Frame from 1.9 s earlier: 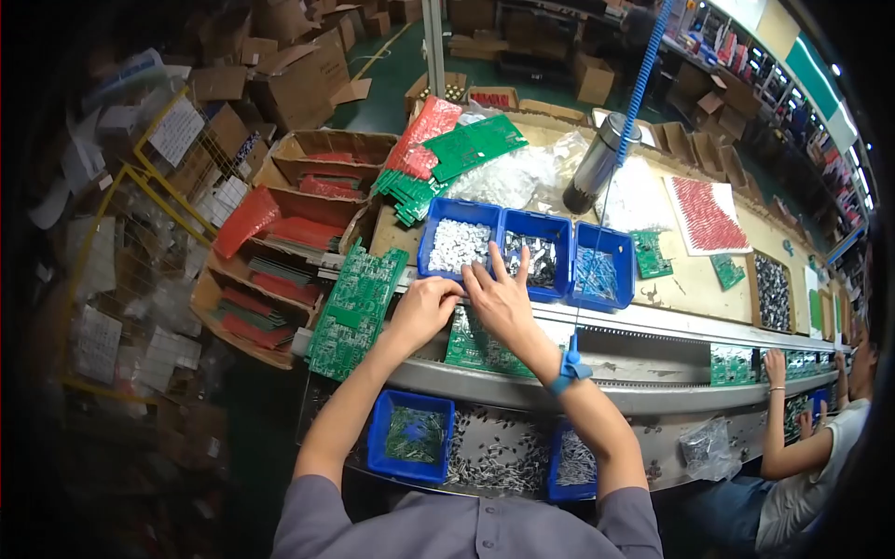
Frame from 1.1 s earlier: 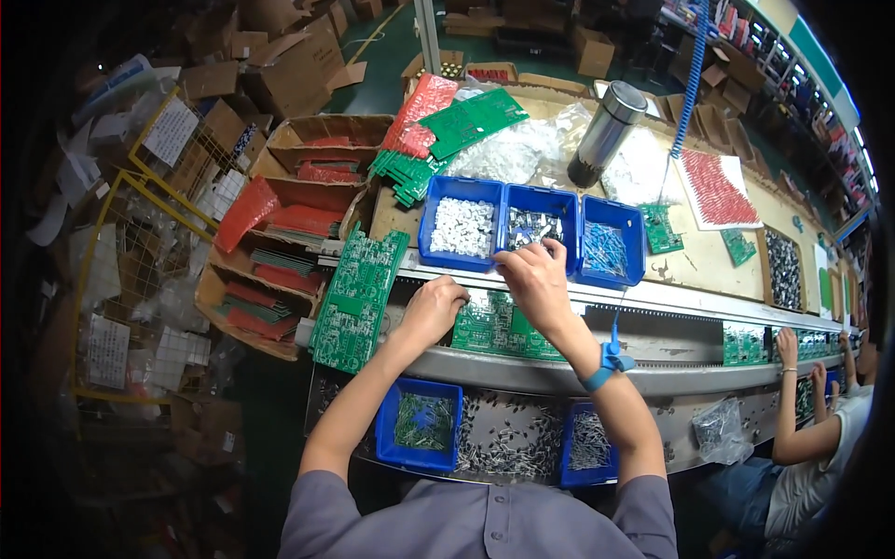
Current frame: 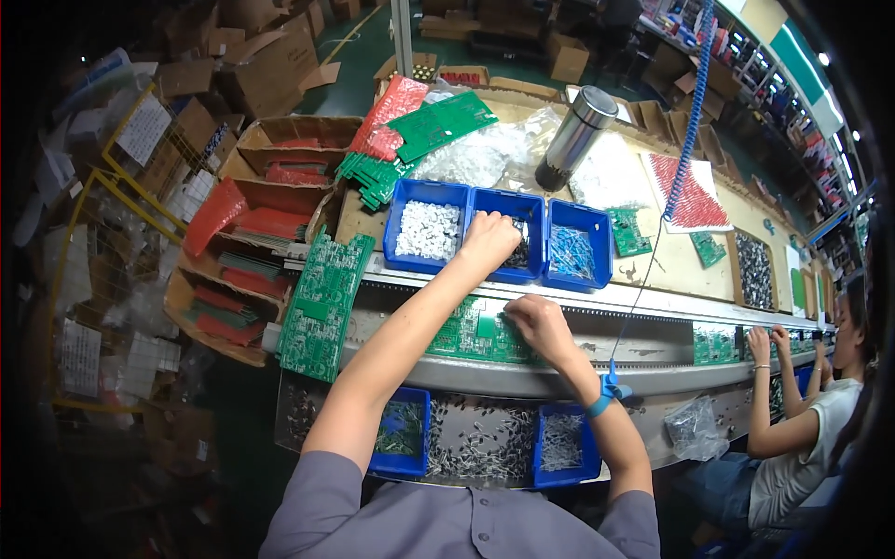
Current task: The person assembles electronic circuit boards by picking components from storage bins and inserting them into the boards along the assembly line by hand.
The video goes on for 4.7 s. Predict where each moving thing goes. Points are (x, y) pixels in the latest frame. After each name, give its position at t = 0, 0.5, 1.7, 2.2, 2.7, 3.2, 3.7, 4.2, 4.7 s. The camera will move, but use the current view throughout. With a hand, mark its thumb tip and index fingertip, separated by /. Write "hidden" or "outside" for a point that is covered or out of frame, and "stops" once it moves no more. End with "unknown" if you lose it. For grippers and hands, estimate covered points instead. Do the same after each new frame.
small black and white component: hidden hidden (515, 290) (506, 316) (504, 315) (501, 316) hidden hidden hidden
left hand: (503, 239)/(502, 241) (498, 238)/(498, 239) (496, 296)/(500, 285) (446, 323)/(448, 316) (438, 321)/(439, 314) (436, 322)/(438, 313) (423, 310)/(425, 305) stops
right hand: (513, 315)/(508, 310) (504, 317)/(501, 314) (521, 287)/(522, 285) (514, 317)/(511, 311) (513, 316)/(508, 313) (510, 319)/(506, 315) stops

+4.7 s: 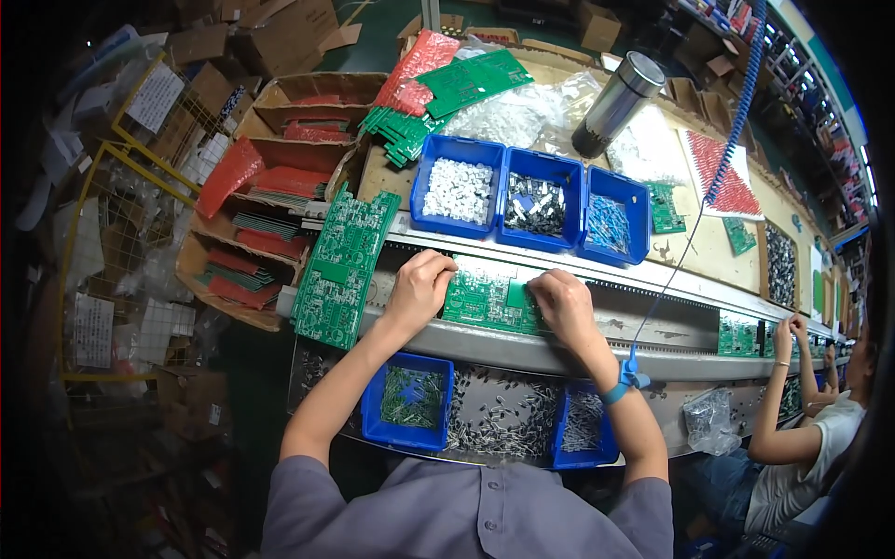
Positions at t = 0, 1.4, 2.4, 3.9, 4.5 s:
left hand: (449, 272)/(451, 267) (507, 296)/(512, 282) (457, 253)/(461, 241) (460, 257)/(460, 253) (461, 260)/(460, 258)
right hand: (538, 290)/(533, 289) (564, 273)/(564, 265) (616, 236)/(615, 241) (617, 285)/(611, 274) (585, 282)/(582, 273)

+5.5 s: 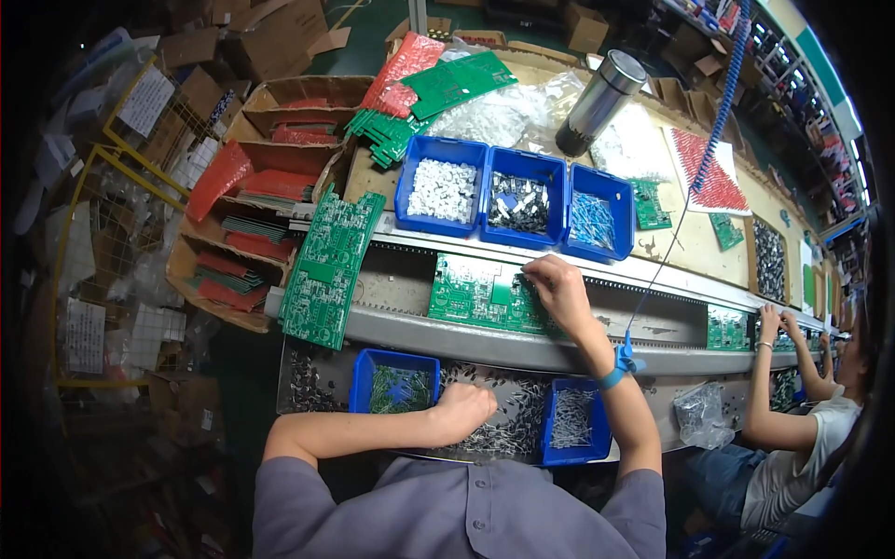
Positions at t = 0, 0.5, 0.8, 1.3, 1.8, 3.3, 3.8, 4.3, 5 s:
small black capacitor: hidden hidden hidden hidden hidden hidden (494, 379) (465, 293) hidden
left hand: (476, 406)/(476, 403) (480, 403)/(488, 397) (474, 348)/(478, 345) (451, 282)/(458, 273) (451, 282)/(461, 274) (482, 414)/(483, 408) (481, 379)/(483, 370) (454, 295)/(460, 289) (455, 283)/(465, 267)
right hand: (530, 276)/(526, 271) (530, 276)/(525, 273) (529, 284)/(521, 274) (506, 410)/(503, 404) (495, 412)/(493, 403) (542, 298)/(534, 294) (544, 300)/(534, 295) (541, 298)/(537, 291) (503, 395)/(497, 387)

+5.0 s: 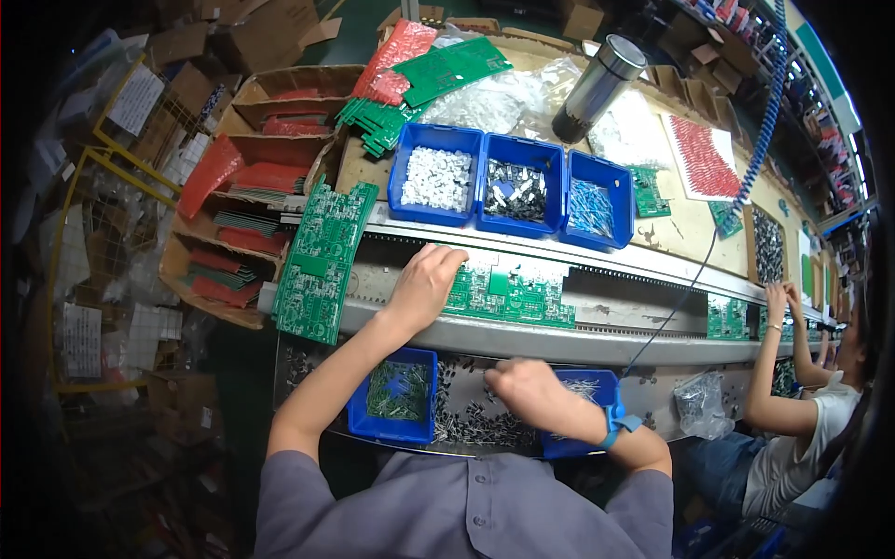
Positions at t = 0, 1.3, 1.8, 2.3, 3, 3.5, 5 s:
small black capacitor: hidden (499, 384) (529, 294) (532, 280) hidden hidden hidden
left hand: (451, 273)/(461, 257) (471, 397)/(474, 391) (480, 411)/(479, 406) (481, 408)/(481, 405) (479, 405)/(482, 399) (479, 398)/(485, 391) (440, 271)/(443, 269)
right hand: (501, 387)/(496, 378) (508, 397)/(508, 386) (540, 309)/(535, 296) (540, 289)/(537, 280) (535, 288)/(527, 283) (534, 284)/(533, 280) (503, 364)/(498, 353)

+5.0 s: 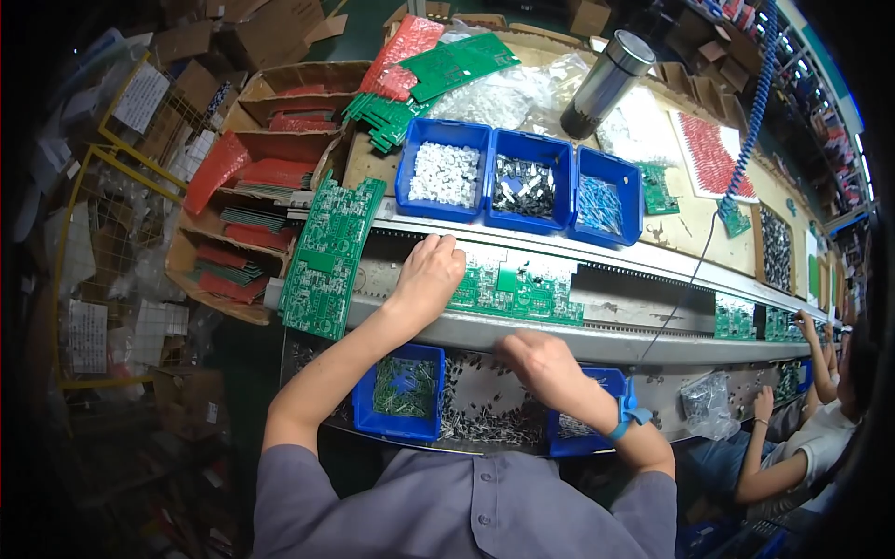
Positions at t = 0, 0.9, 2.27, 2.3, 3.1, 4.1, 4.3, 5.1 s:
left hand: (448, 267)/(450, 265) (489, 389)/(496, 382) (491, 400)/(501, 393) (488, 397)/(498, 389) (503, 300)/(500, 292) (523, 277)/(527, 275) stops
right hand: (511, 361)/(506, 350) (476, 267)/(472, 260) (476, 281)/(473, 271) (481, 287)/(478, 278) (509, 385)/(509, 381) (581, 303)/(575, 296) (579, 295)/(573, 286) (555, 284)/(553, 277)

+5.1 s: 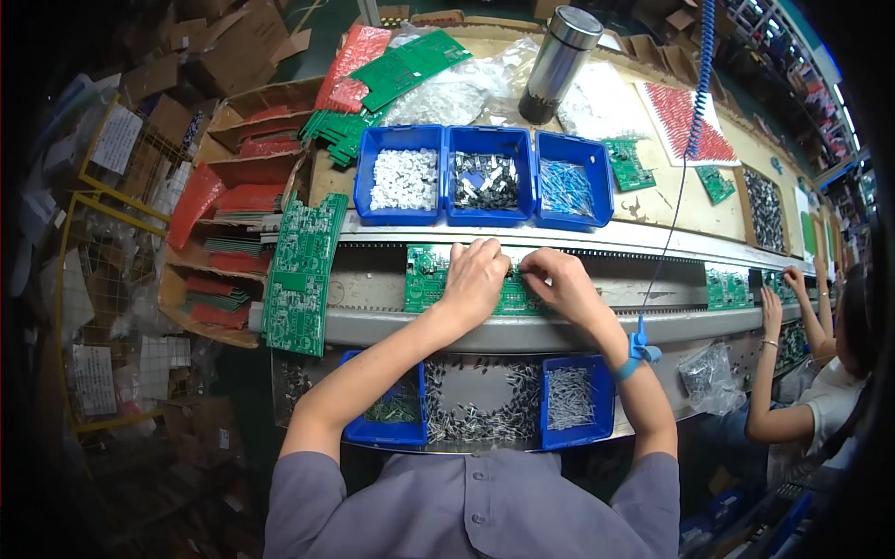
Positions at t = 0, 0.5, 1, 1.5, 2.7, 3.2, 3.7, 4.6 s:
left hand: (500, 270)/(502, 270) (497, 271)/(501, 270) (448, 313)/(451, 305) (394, 398)/(397, 392) (401, 392)/(395, 388) (444, 341)/(465, 339) (505, 296)/(506, 291) (509, 295)/(506, 293)
right hand: (529, 275)/(526, 268) (523, 274)/(518, 267) (513, 276)/(512, 263) (511, 284)/(513, 275) (559, 412)/(562, 404) (550, 413)/(557, 403) (564, 405)/(567, 395) (562, 404)/(563, 395)

